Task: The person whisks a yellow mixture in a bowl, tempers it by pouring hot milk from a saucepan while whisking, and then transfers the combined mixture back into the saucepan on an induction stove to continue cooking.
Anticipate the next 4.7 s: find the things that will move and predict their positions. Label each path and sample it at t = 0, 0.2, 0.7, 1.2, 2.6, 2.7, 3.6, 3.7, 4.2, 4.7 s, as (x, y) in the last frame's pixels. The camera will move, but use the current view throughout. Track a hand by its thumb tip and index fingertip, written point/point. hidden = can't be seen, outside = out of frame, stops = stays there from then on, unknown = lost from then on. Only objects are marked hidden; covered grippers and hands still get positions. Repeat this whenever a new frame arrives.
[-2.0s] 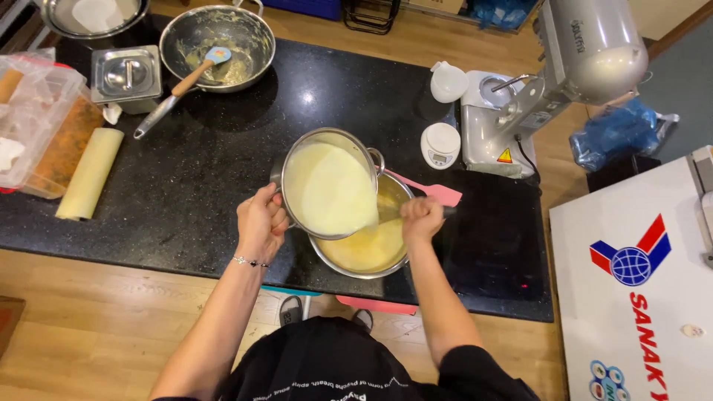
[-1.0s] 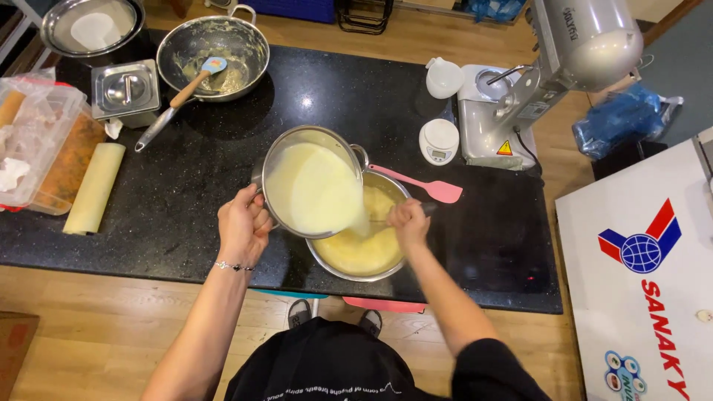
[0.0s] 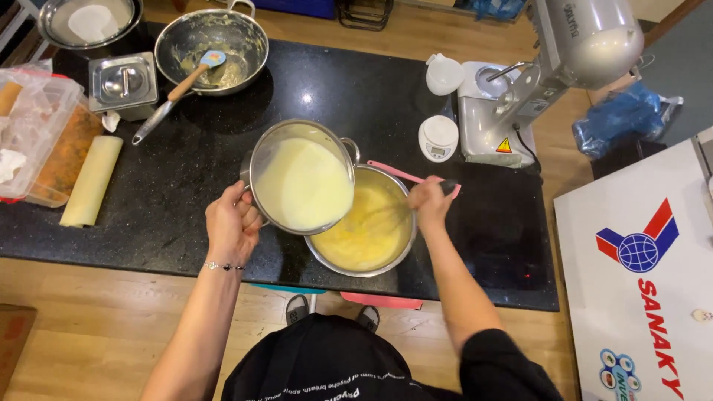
two-handled steel saucepan: (301, 177) (301, 176) (300, 176) (302, 176) (288, 171) stops
wire whisk with black handle: (405, 206) (384, 216) (400, 200) (387, 220) (394, 219) (404, 211) (378, 218) (400, 212) (378, 198) (396, 215)
right hand: (425, 184)/(428, 195) (396, 204)/(403, 214) (412, 193)/(411, 198) (400, 201)/(405, 204) (401, 193)/(409, 200) (408, 187)/(415, 196) (386, 199)/(394, 206) (400, 187)/(407, 196) stops

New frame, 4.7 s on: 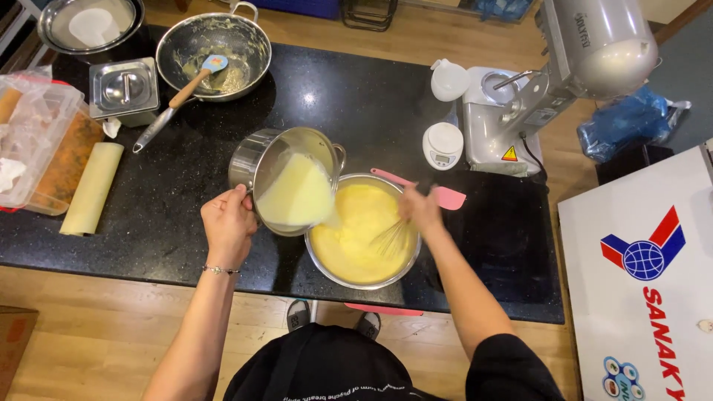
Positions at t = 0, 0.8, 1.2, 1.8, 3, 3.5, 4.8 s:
two-handled steel saucepan: (286, 180) (283, 183) (284, 180) (284, 181) (291, 183) (297, 186) (319, 178)
wire whisk with black handle: (400, 225) (400, 200) (380, 210) (397, 203) (374, 221) (392, 217) (380, 227)
left hand: (243, 187)/(250, 210) (245, 192)/(253, 214) (249, 189)/(256, 214) (252, 192)/(256, 216) (277, 206)/(270, 223) (289, 215)/(279, 232) (308, 232)/(296, 247)
right hand: (399, 198)/(407, 207) (407, 185)/(406, 199) (392, 197)/(393, 206) (403, 188)/(401, 196) (381, 200)/(389, 209) (391, 194)/(395, 201) (382, 202)/(391, 210)

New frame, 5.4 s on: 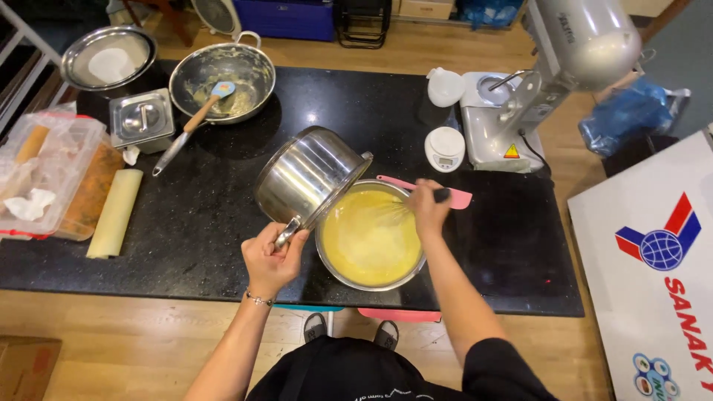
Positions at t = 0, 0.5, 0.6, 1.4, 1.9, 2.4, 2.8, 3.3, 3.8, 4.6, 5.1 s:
two-handled steel saucepan: (312, 179) (332, 178) (334, 183) (386, 158) (570, 188) (530, 216) (529, 210) (522, 213) stops
wire whisk with black handle: (408, 207) (393, 217) (399, 231) (422, 237) (385, 221) (395, 224) (400, 225) (392, 212) (395, 213) (403, 209) (382, 212)
left hand: (304, 229)/(294, 246) (309, 214)/(299, 230) (309, 213)/(300, 229) (319, 162)/(329, 181) (497, 163)/(510, 182) (476, 194)/(481, 202) (485, 191)/(460, 201) (338, 243)/(339, 236) (304, 235)/(310, 230) (305, 233)/(310, 223) (309, 234)/(312, 224)
right hand: (418, 184)/(415, 195) (409, 194)/(406, 210) (404, 196)/(406, 215) (423, 227)/(418, 232) (390, 212)/(393, 219) (399, 211)/(408, 215) (403, 208)/(408, 213) (408, 208)/(412, 213) (406, 209)/(410, 216) (407, 205)/(411, 213) (394, 207)/(397, 212)

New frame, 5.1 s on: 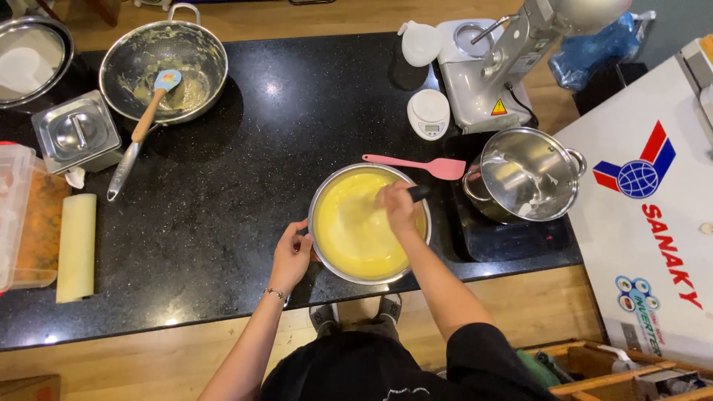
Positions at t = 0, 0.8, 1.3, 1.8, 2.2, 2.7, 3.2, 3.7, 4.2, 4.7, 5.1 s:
wire whisk with black handle: (382, 200) (425, 195) (419, 207) (386, 207) (394, 222) (389, 218) (443, 222) (472, 248) (518, 233) (571, 189) (553, 174)
pink silicone spatula: (421, 165) (421, 165) (421, 165) (421, 165) (421, 165) (421, 165) (421, 165) (421, 165) (421, 165) (419, 173) (398, 145)
left hand: (308, 238)/(308, 225) (310, 237)/(312, 225) (302, 243)/(308, 237) (299, 235)/(305, 228) (294, 232)/(301, 226) (308, 231)/(309, 225) (323, 237)/(320, 233) (351, 245)/(347, 243) (352, 151)/(351, 151) (403, 168)/(410, 165) (380, 145)/(378, 144)
right hand: (394, 193)/(397, 198) (421, 184)/(435, 183) (419, 197)/(423, 209) (401, 199)/(405, 205) (400, 203)/(407, 210) (401, 207)/(405, 210) (470, 212)/(476, 224) (525, 263)/(516, 279) (578, 265)/(564, 283) (621, 182)/(608, 196) (582, 195)/(587, 208)

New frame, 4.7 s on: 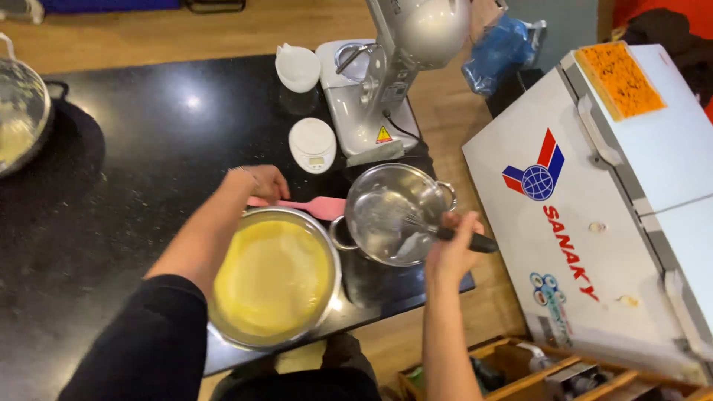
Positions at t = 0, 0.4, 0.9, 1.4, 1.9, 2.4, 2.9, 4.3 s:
steel mixing bowl: (271, 277) (271, 277) (271, 277) (271, 277) (269, 271) (254, 212) (314, 138) (406, 115)
wire whisk with black handle: (427, 227) (422, 201) stops
pink silicone spatula: (301, 206) (271, 179) (179, 187) (245, 205) (235, 207) (233, 95) (326, 14) (475, 75)
left hand: (275, 206)/(286, 200) (244, 185)/(243, 182) (178, 238)/(174, 230) (302, 308)/(285, 295) (221, 332)/(241, 337) (173, 277)/(209, 288) (235, 186)/(268, 203) (402, 174)/(377, 209)
right hand: (473, 216)/(464, 230) (449, 225)/(461, 233) (409, 259)/(400, 259) (271, 249)/(287, 258) (256, 216)/(270, 211) (268, 123)/(269, 133) (353, 50)/(360, 75) (479, 101)/(462, 114)

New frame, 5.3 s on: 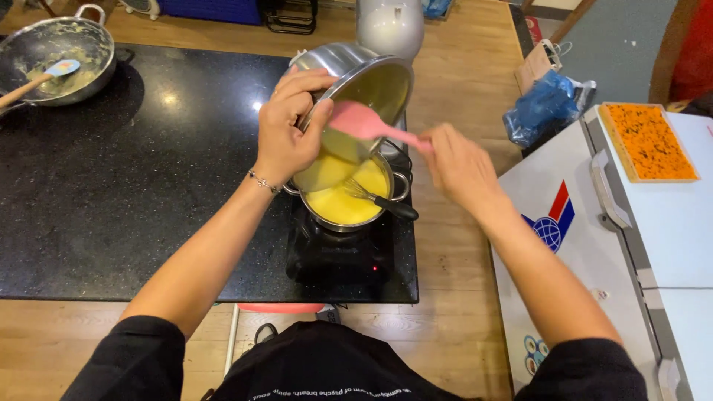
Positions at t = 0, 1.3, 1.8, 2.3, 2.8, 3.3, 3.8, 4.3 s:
steel mixing bowl: (348, 115) (345, 129) (338, 125) (342, 128) (343, 118) (340, 119) (337, 115) (350, 123)
pink silicone spatula: (381, 129) (392, 81) (389, 99) (375, 103) (355, 115) (351, 147) (306, 142) (305, 123)
left hand: (327, 100)/(306, 131) (327, 102)/(302, 138) (318, 101)/(293, 141) (327, 99)/(302, 136) (308, 92)/(284, 129) (294, 99)/(273, 133) (288, 89)/(274, 121) (296, 94)/(279, 126)
right hand: (423, 147)/(431, 144) (418, 104)/(422, 107) (417, 130)/(419, 130) (409, 117)/(413, 124) (392, 130)/(398, 135) (377, 153)/(383, 162) (335, 154)/(318, 143) (344, 134)/(330, 120)

